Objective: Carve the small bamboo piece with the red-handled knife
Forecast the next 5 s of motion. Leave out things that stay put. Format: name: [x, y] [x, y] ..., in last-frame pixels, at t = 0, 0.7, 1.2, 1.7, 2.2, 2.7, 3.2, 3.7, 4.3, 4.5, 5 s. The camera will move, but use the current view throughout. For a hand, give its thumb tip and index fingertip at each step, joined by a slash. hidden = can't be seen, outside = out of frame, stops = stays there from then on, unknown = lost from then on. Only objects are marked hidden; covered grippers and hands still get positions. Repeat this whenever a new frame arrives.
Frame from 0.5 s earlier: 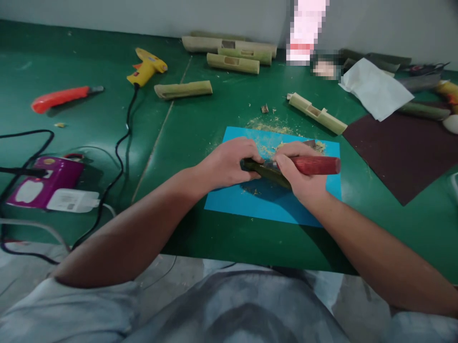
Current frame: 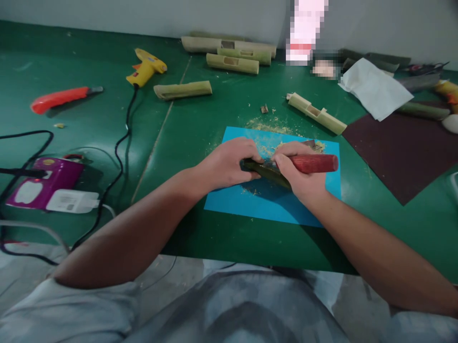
red-handled carving knife: [303, 164] [303, 164] [302, 165] [309, 169] [308, 170] [303, 164] [304, 168] [301, 166] [300, 165] [300, 164] [319, 165]
right hand: [274, 155]/[277, 167] [274, 156]/[277, 167] [270, 155]/[277, 168] [283, 158]/[283, 172] [287, 156]/[286, 171] [275, 156]/[278, 168] [277, 156]/[283, 172] [273, 156]/[276, 168] [272, 156]/[276, 168] [272, 155]/[276, 167] [291, 150]/[291, 169]

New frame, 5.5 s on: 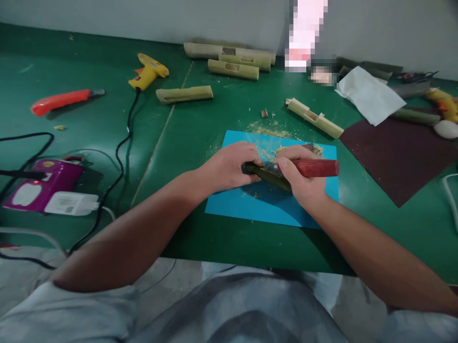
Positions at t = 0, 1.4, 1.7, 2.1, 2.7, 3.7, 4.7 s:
red-handled carving knife: [305, 168] [302, 168] [300, 168] [315, 171] [305, 166] stops
right hand: [277, 158]/[279, 170] [275, 158]/[278, 171] [273, 160]/[277, 170] [285, 158]/[292, 176] [277, 156]/[280, 170] [278, 157]/[282, 170] [276, 158]/[285, 172]

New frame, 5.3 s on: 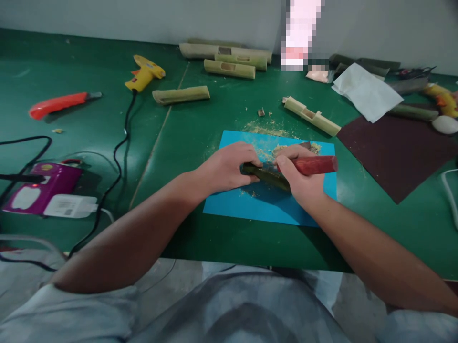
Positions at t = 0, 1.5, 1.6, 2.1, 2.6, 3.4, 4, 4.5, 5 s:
red-handled carving knife: [303, 166] [301, 166] [302, 166] [320, 168] [328, 169] [314, 177] [274, 164] [224, 118] [244, 171]
left hand: [257, 176]/[257, 172] [257, 177]/[256, 172] [257, 177]/[257, 172] [256, 176]/[256, 171] [254, 172]/[257, 169] [265, 179]/[264, 160] [285, 168]/[275, 158] [249, 117]/[238, 113] [272, 186]/[272, 174]
right hand: [275, 156]/[279, 171] [273, 158]/[279, 172] [273, 158]/[283, 173] [297, 149]/[292, 169] [306, 152]/[297, 168] [284, 161]/[285, 174] [262, 170]/[276, 157] [275, 181]/[283, 170] [278, 184]/[280, 178]

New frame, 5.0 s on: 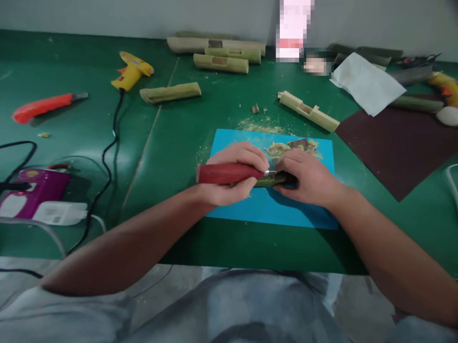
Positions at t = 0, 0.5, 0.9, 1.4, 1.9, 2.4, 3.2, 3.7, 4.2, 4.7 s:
red-handled carving knife: [235, 173] [233, 180] [232, 177] [232, 176] [235, 177] [234, 174] [234, 174] [231, 173] [234, 174] [224, 163]
left hand: [265, 188]/[265, 175] [266, 182]/[266, 180] [265, 180]/[267, 181] [265, 177]/[265, 180] [275, 182]/[268, 184] [272, 179]/[271, 178] [272, 180]/[271, 181] [265, 170]/[265, 178] [271, 174]/[271, 180] [265, 162]/[262, 169]

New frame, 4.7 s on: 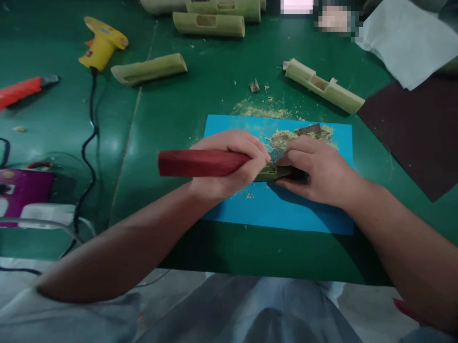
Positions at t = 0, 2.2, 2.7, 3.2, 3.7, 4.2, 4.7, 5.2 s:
red-handled carving knife: [213, 163] [203, 179] [233, 233] [227, 226] [251, 230] [227, 196] [209, 185] [218, 174]
left hand: [267, 160]/[263, 169] [257, 171]/[249, 181] [272, 204]/[253, 198] [264, 204]/[253, 203] [274, 201]/[259, 204] [268, 186]/[272, 188] [260, 184]/[260, 182] [263, 179]/[260, 184]

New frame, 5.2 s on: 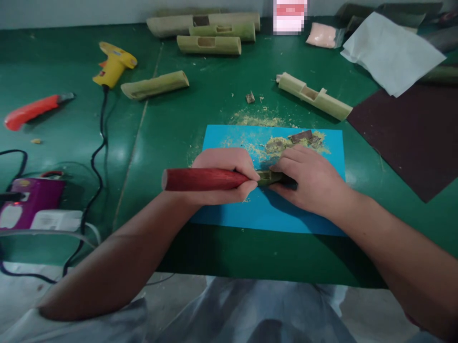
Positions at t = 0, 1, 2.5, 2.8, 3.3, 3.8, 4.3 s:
red-handled carving knife: [213, 179] [211, 183] [235, 230] [239, 229] [258, 232] [257, 225] [205, 189]
left hand: [257, 183]/[254, 188] [260, 179]/[255, 187] [261, 202]/[259, 204] [264, 200]/[257, 205] [275, 200]/[259, 205] [273, 199]/[264, 200] [250, 177]/[252, 185]

